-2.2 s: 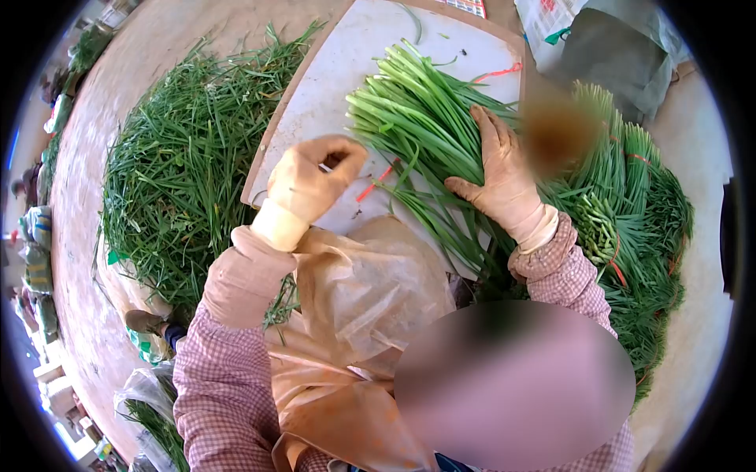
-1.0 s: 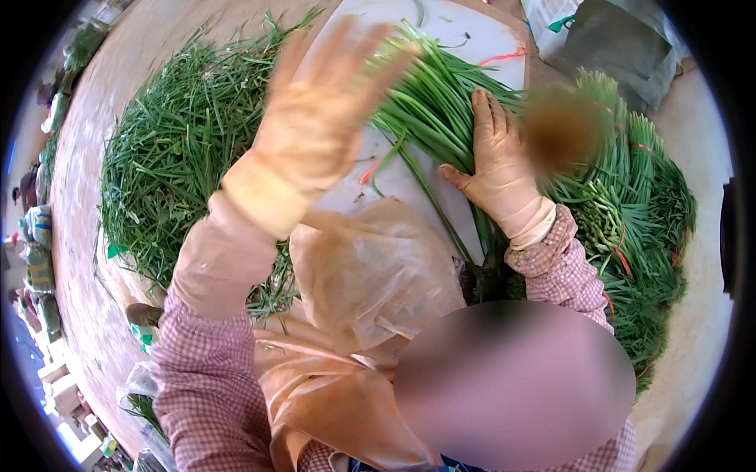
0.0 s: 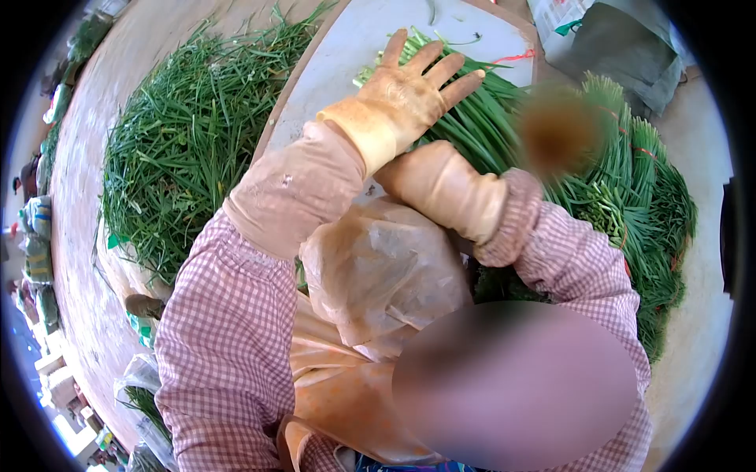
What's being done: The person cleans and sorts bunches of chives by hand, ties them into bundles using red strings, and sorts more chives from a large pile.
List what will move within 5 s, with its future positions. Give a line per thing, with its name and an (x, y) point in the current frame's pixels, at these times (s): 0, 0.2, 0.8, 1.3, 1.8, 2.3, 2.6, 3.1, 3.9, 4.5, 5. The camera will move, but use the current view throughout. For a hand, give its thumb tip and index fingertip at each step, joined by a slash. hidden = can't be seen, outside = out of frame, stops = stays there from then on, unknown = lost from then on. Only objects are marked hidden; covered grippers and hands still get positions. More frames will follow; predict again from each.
bunch of green chives: (475, 120) (476, 120) (474, 145) (491, 126) (461, 160) (448, 153) (448, 153) (468, 169) (459, 179) (458, 168) (462, 95)
red string: (510, 58) (513, 58) (472, 103) (468, 125) (447, 68) (447, 83) (454, 78) (452, 144) (440, 113) (431, 147) (430, 135)
left hand: (423, 100)/(480, 75) (429, 104)/(477, 76) (449, 134)/(463, 102) (454, 134)/(464, 119) (417, 193)/(423, 180) (373, 238)/(396, 203) (382, 232)/(385, 219) (439, 162)/(433, 150) (436, 133)/(429, 125) (414, 173)/(434, 98) (412, 123)/(398, 65)
right hand: (393, 182)/(394, 180) (397, 176)/(395, 167) (476, 106)/(480, 105) (485, 62)/(481, 64) (445, 94)/(452, 99) (451, 71)/(456, 69) (461, 77)/(464, 74) (446, 86)/(439, 80) (439, 126)/(431, 114) (446, 101)/(446, 95) (447, 203)/(447, 213)

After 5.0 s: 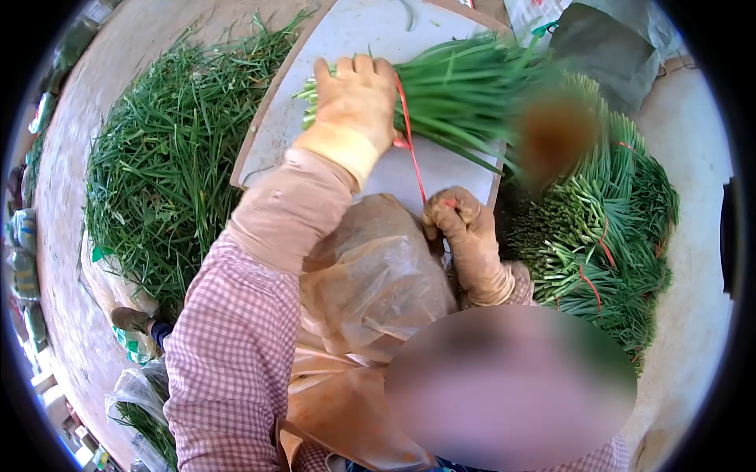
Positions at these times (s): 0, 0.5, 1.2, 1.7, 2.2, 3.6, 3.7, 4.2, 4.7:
bunch of green chives: (439, 97) (442, 124) (439, 125) (445, 122) (478, 63) (415, 95) (422, 105) (427, 105) (425, 111)
red string: (409, 136) (418, 132) (418, 133) (421, 132) (428, 122) (375, 140) (381, 151) (391, 161) (414, 185)
left hand: (390, 126)/(377, 69) (329, 46)/(318, 45) (324, 98)/(319, 96) (397, 113)/(371, 47) (419, 155)/(376, 37) (366, 163)/(351, 76) (365, 159)/(354, 74) (360, 140)/(352, 74) (376, 169)/(358, 90)
right hand: (427, 201)/(428, 211) (396, 199)/(409, 200) (407, 197)/(409, 195) (405, 194)/(404, 195) (446, 125)/(443, 102) (412, 167)/(414, 189) (423, 199)/(417, 221) (384, 197)/(379, 209) (464, 197)/(461, 188)

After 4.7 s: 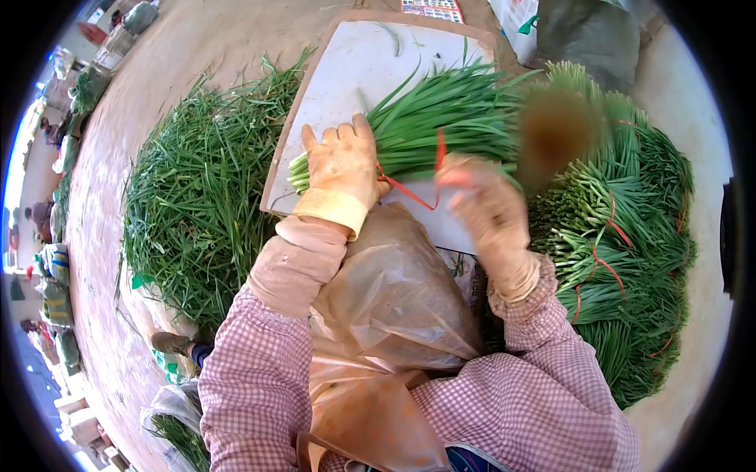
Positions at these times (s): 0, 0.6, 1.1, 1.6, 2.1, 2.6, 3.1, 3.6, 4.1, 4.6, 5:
bunch of green chives: (416, 127) (428, 120) (419, 134) (362, 142) (244, 202) (112, 339) (213, 380) (210, 393) (216, 396) (227, 392) (230, 390)
red string: (404, 189) (382, 157) (401, 209) (329, 205) (204, 281) (86, 353) (166, 380) (169, 395) (178, 396) (185, 389) (190, 382)
left hand: (382, 184)/(356, 118) (376, 177)/(360, 116) (369, 193)/(352, 119) (292, 198)/(279, 127) (186, 253)/(143, 215) unknown
right hand: (447, 193)/(444, 186) (375, 175)/(384, 179) (525, 175)/(515, 172) (467, 192)/(458, 203) (372, 302)/(378, 287) (215, 349)/(179, 309) (295, 408)/(268, 387) (243, 414)/(262, 400) (229, 395)/(221, 388) (202, 368)/(208, 366) (238, 406)/(233, 396)

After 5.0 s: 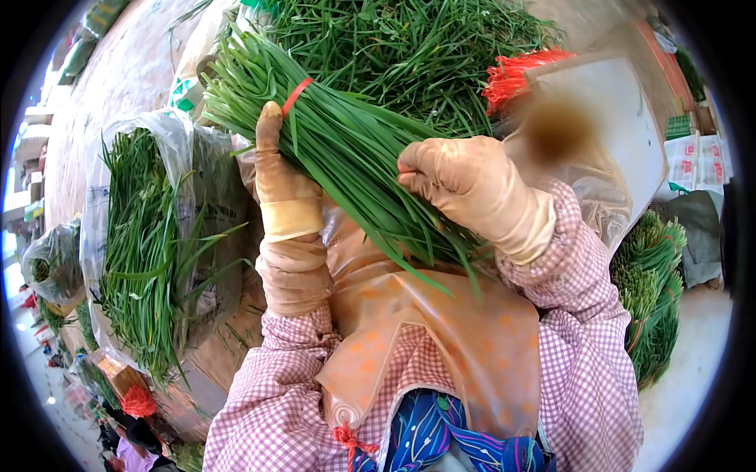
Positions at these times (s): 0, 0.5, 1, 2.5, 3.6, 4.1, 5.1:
bunch of green chives: (345, 153) (344, 160) (347, 166) (346, 171) (350, 175) stops
red string: (295, 96) (289, 104) (302, 108) (278, 117) (261, 131) (268, 135) (269, 144)
left hand: (263, 111)/(295, 96) (261, 117)/(291, 104) (273, 121)/(302, 109) (247, 137)/(285, 113) (241, 160)/(270, 128) (248, 156)/(280, 128) (255, 161)/(273, 135)
right hand: (405, 176)/(408, 159) (478, 149)/(470, 137) (415, 169)/(407, 157) (520, 94)/(515, 88) (557, 165)/(546, 161) (423, 205)/(433, 205) (429, 199)/(431, 194)

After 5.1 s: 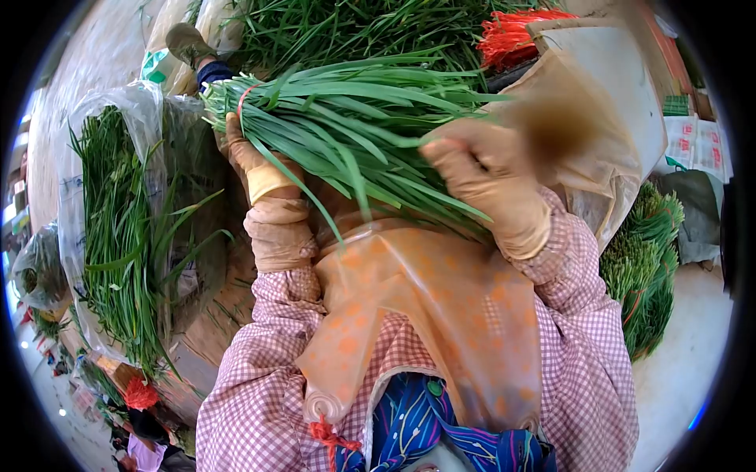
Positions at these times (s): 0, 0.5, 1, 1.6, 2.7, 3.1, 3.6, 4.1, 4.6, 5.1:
bunch of green chives: (337, 130) (339, 112) (340, 110) (343, 121) (339, 129) (335, 123) (325, 128) (308, 134) (299, 121) (304, 117)
red string: (242, 101) (242, 99) (240, 101) (237, 102) (236, 95) (240, 98) (232, 90) (243, 92) (292, 104) (313, 115)
left hand: (227, 121)/(246, 91) (230, 109)/(248, 84) (229, 112)/(246, 88) (224, 117)/(246, 90) (221, 115)/(240, 87) (219, 124)/(251, 86) (210, 125)/(242, 84) (209, 129)/(248, 84) (235, 127)/(276, 75) (241, 113)/(304, 63)
right hand: (432, 148)/(433, 143) (396, 199)/(417, 188) (413, 213)/(434, 206) (482, 179)/(489, 180) (570, 163)/(557, 161) (407, 217)/(434, 211) (419, 171)/(434, 162) (480, 200)/(486, 192) (316, 80)/(273, 39) outside

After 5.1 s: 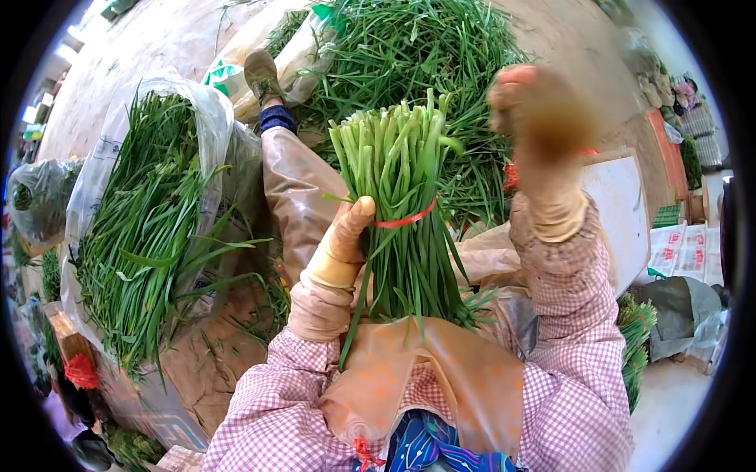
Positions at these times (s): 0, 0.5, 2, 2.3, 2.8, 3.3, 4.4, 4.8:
bunch of green chives: (399, 218) (410, 216) (417, 223) (420, 220) (433, 221) (441, 224) (441, 227) (447, 227)
red string: (406, 219) (416, 220) (422, 224) (434, 228) (452, 237) (455, 259) (457, 265) (464, 259)
left hand: (367, 201)/(400, 167) (388, 205)/(399, 166) (401, 203)/(403, 165) (421, 221)/(408, 170) (445, 246)/(430, 172) (451, 268)/(426, 183) (443, 273)/(431, 194) (459, 268)/(432, 186)
right hand: (485, 99)/(481, 91) (496, 153)/(486, 154) (456, 211)/(462, 177) (461, 181)/(462, 164) (506, 170)/(504, 161) (512, 198)/(522, 221) (514, 193)/(521, 182) (595, 169)/(578, 158)

